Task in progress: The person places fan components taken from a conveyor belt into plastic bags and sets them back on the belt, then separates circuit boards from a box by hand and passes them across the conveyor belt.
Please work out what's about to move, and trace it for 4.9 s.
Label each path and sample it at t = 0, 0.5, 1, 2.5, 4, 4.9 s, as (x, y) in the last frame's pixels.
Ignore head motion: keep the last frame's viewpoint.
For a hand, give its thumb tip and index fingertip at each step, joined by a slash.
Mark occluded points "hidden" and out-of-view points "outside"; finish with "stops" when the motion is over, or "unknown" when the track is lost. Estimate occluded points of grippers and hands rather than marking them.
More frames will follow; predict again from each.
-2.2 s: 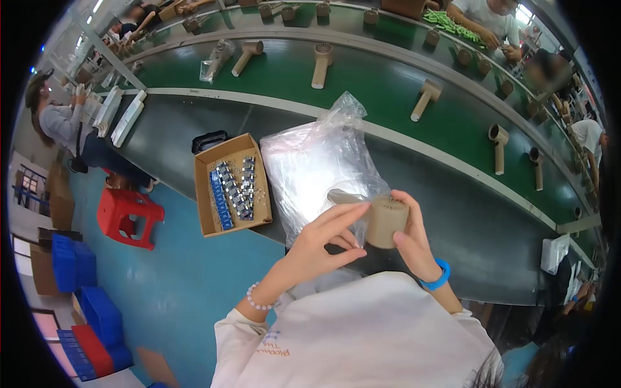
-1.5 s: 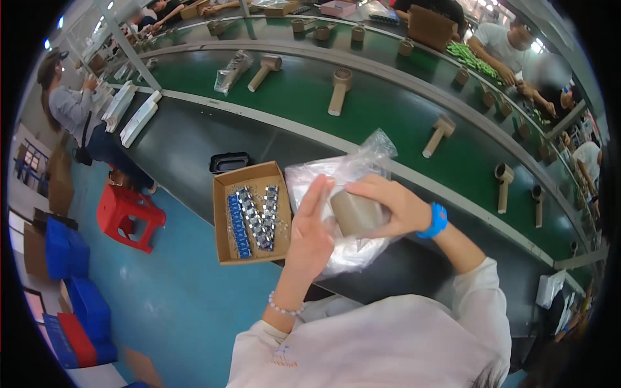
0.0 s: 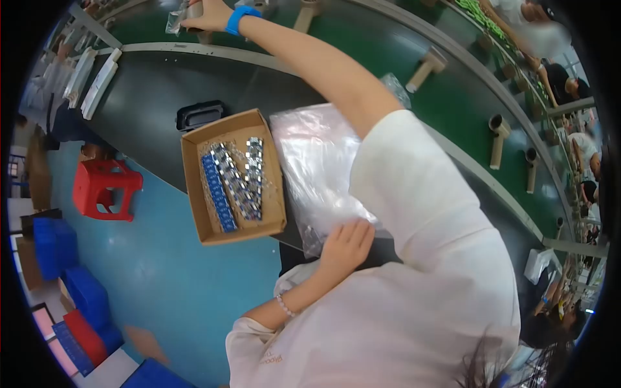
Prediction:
tan fan housing with handle: (204, 29) (472, 205) (453, 248) (433, 266) outside outside
tan fan housing with handle: (307, 14) (307, 14) (307, 14) (307, 14) (212, 4) (424, 135)
clear plastic bag: hidden hidden hidden (442, 269) outside outside
left hand: (363, 239)/(369, 225) (367, 240)/(373, 231) (381, 229)/(390, 213) (396, 266)/(411, 226) (365, 243)/(368, 230) (376, 241)/(373, 233)
right hand: (176, 28)/(189, 3) (493, 207)/(479, 154) (461, 266)/(465, 230) (385, 254)/(392, 210) (203, 9)/outside (427, 135)/(406, 92)

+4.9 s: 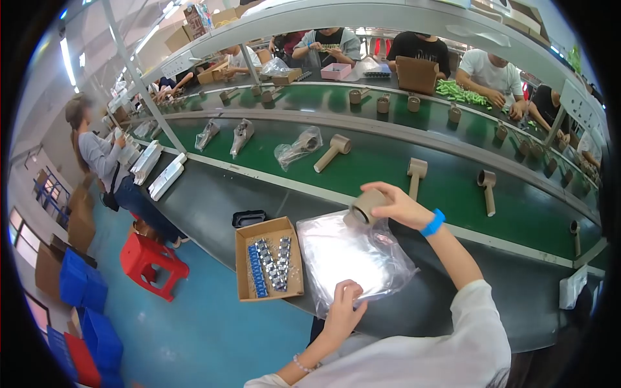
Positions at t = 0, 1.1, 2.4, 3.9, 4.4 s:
tan fan housing with handle: (365, 210) (415, 279) (410, 303) (408, 280) (402, 281)
clear plastic bag: hidden hidden (366, 277) (379, 277) (386, 275)
left hand: (364, 298)/(359, 290) (365, 295)/(370, 285) (362, 296)/(364, 291) (394, 297)/(398, 267) (402, 306)/(408, 271)
right hand: (371, 211)/(362, 191) (445, 265)/(423, 256) (417, 304)/(397, 280) (419, 288)/(416, 261) (402, 289)/(399, 268)

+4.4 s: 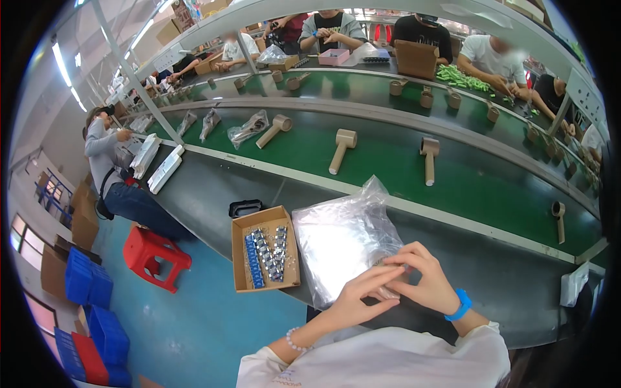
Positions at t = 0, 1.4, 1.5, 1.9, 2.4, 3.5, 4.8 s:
tan fan housing with handle: (392, 276) (331, 196) (287, 143) (241, 129) (227, 127) stops
tan fan housing with handle: (276, 129) (276, 129) (276, 129) (276, 129) (183, 119) (317, 210) (359, 229)
clear plastic bag: (376, 269) (333, 207) (287, 154) (239, 131) (227, 129) stops
left hand: (393, 302)/(399, 266) (347, 261)/(344, 250) (359, 283)/(361, 271) (355, 288)/(358, 272) (336, 281)/(343, 268) (358, 304)/(362, 296) (367, 293)/(374, 284)
right hand: (392, 285)/(389, 262) (341, 206)/(342, 175) (314, 148)/(326, 129) (268, 120)/(279, 107) (241, 124)/(249, 109) (336, 214)/(336, 188) (372, 238)/(372, 212)

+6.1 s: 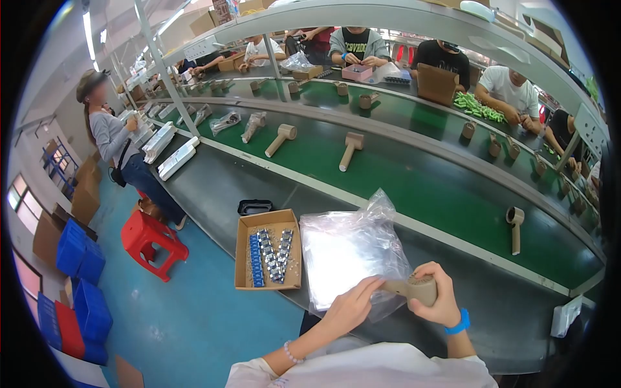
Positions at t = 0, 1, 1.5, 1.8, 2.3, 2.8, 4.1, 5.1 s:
tan fan housing with handle: (411, 288) (392, 280) (364, 243) (307, 146) (279, 128) stops
tan fan housing with handle: (282, 138) (282, 138) (282, 138) (282, 138) (282, 138) (238, 123) (362, 218) (421, 291)
clear plastic bag: (376, 289) (381, 272) (358, 256) (304, 151) (278, 131) stops
left hand: (369, 297)/(382, 279) (386, 309)/(403, 279) (355, 267)/(356, 231) (367, 310)/(373, 291) (343, 297)/(352, 273) (338, 299)/(349, 280) (368, 318)/(373, 311) (374, 306)/(383, 284)
right hand: (411, 304)/(419, 278) (387, 300)/(398, 265) (371, 263)/(366, 236) (309, 127)/(317, 124) (264, 121)/(272, 108) (257, 131)/(268, 121) (369, 230)/(368, 202) (438, 292)/(435, 273)

